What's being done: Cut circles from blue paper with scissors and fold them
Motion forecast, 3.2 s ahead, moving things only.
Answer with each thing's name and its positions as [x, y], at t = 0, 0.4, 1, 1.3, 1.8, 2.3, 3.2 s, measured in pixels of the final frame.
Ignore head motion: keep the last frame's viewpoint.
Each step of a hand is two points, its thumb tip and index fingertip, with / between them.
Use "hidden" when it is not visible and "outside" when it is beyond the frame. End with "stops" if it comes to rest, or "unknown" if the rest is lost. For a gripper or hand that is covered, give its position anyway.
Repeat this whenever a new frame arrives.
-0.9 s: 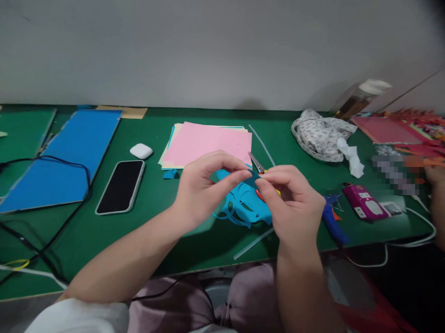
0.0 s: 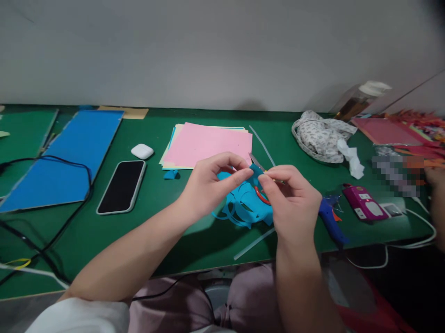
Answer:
folded blue paper circle: [256, 173] [255, 172] [255, 171] [256, 172] [260, 172] [259, 172] [270, 173]
left hand: [252, 173]/[248, 175] [251, 170]/[246, 174] [251, 170]/[244, 175] [250, 172]/[245, 174] [244, 166]/[244, 173] [249, 173]/[247, 174] [237, 185]/[227, 187]
right hand: [261, 176]/[261, 180] [261, 175]/[260, 180] [260, 174]/[260, 179] [261, 173]/[261, 179] [265, 171]/[266, 176] [264, 170]/[265, 175] [276, 172]/[279, 176]

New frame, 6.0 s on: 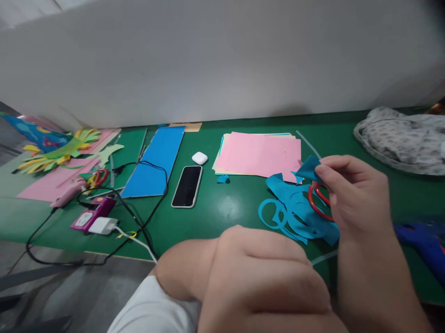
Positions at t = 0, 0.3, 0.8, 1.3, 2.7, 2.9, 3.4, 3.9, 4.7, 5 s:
folded blue paper circle: [309, 169] [308, 170] [300, 171] [300, 172] [303, 174] [313, 173] [314, 174] [313, 173] [317, 170] [316, 170]
right hand: [314, 167]/[319, 167] [312, 168]/[316, 168] [304, 170]/[308, 170] [304, 169]/[307, 171] [309, 172]/[311, 175] [316, 174]/[317, 179] [317, 173]/[318, 179] [318, 172]/[320, 178] [322, 170]/[325, 175] [322, 169]/[325, 174]

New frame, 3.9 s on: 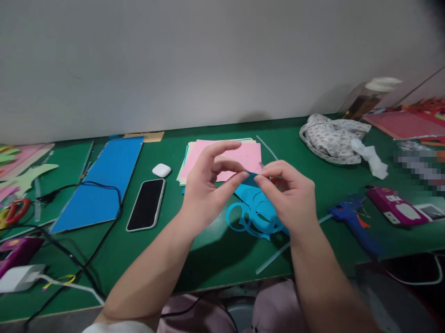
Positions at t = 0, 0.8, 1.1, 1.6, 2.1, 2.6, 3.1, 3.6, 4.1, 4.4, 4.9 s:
folded blue paper circle: [251, 179] [255, 176] [255, 175] [257, 174] [258, 173] [255, 177] [252, 179] [252, 178] [255, 178] [257, 183] [261, 180]
left hand: [248, 177]/[240, 143] [250, 180]/[246, 147] [249, 178]/[248, 148] [248, 178]/[256, 156] [248, 182]/[256, 155] [246, 180]/[253, 156] [248, 179]/[246, 152] [248, 177]/[245, 151] [244, 178]/[240, 172] [251, 183]/[247, 176] [252, 181]/[249, 182]
right hand: [258, 177]/[259, 182] [261, 174]/[263, 179] [261, 173]/[263, 178] [264, 172]/[266, 177] [264, 172]/[266, 177] [260, 174]/[263, 179] [258, 177]/[260, 182] [259, 175]/[258, 177] [264, 177]/[263, 178] [263, 181]/[261, 183] [266, 178]/[266, 180]

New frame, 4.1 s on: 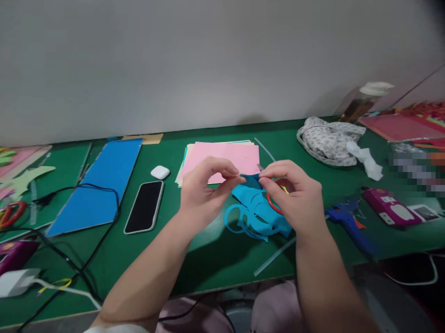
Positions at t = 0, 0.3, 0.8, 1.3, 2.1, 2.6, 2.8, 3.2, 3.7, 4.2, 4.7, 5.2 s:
folded blue paper circle: [252, 180] [254, 185] [258, 182] [260, 180] [253, 182] [253, 177] [254, 178] [246, 174] [257, 171] stops
left hand: [241, 180]/[237, 174] [248, 185]/[245, 178] [249, 183]/[246, 184] [247, 183]/[247, 185] [246, 179]/[248, 178] [248, 171]/[255, 166] [250, 172]/[254, 167] [247, 173]/[235, 150] [252, 183]/[249, 151] [247, 182]/[248, 156] [250, 182]/[249, 161] [251, 182]/[250, 182]
right hand: [261, 179]/[260, 180] [260, 183]/[258, 185] [263, 180]/[263, 182] [266, 179]/[266, 182] [260, 181]/[259, 185] [262, 178]/[257, 178] [262, 178]/[257, 170] [262, 180]/[258, 161] [260, 181]/[262, 159] [261, 180]/[259, 159] [258, 177]/[258, 172] [255, 180]/[254, 176]

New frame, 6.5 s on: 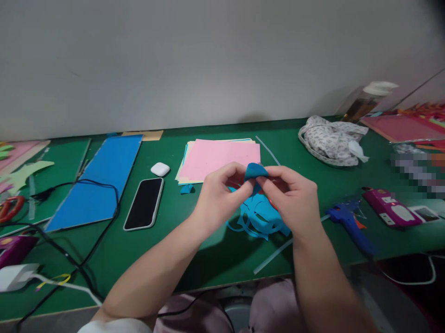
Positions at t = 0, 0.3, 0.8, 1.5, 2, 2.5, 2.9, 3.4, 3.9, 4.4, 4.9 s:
folded blue paper circle: [255, 172] [258, 175] [256, 182] [251, 175] [255, 177] [261, 181] [262, 184] [261, 184] [262, 182] [264, 180] [265, 178]
left hand: [254, 181]/[255, 180] [249, 179]/[254, 180] [246, 173]/[252, 170] [258, 179]/[255, 163] [255, 188]/[259, 168] [252, 188]/[274, 173] [253, 189]/[266, 182] [254, 189]/[265, 183] [252, 183]/[258, 177] [259, 185]/[262, 171] [261, 186]/[255, 177]
right hand: [259, 178]/[254, 174] [261, 177]/[257, 173] [269, 182]/[262, 177] [267, 173]/[265, 173] [270, 182]/[265, 181] [271, 183]/[268, 182] [273, 186]/[269, 187] [271, 185]/[269, 187] [271, 193]/[283, 171] [269, 187]/[286, 167] [272, 183]/[282, 165]

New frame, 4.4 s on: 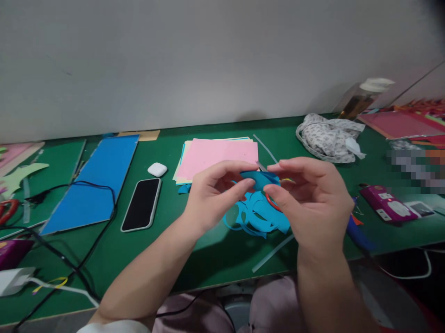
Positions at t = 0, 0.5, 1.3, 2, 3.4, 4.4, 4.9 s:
folded blue paper circle: [259, 179] [261, 177] [263, 183] [261, 188] [257, 181] [255, 189] [256, 188]
left hand: [255, 184]/[257, 169] [257, 185]/[250, 176] [245, 190]/[263, 182] [251, 195]/[266, 188] [249, 187]/[254, 182] [246, 185]/[249, 187] [255, 189]/[254, 191]
right hand: [264, 186]/[281, 165] [267, 181]/[277, 163] [273, 187]/[265, 187] [269, 188]/[267, 191] [261, 186]/[261, 179] [269, 185]/[265, 190] [264, 186]/[262, 192]

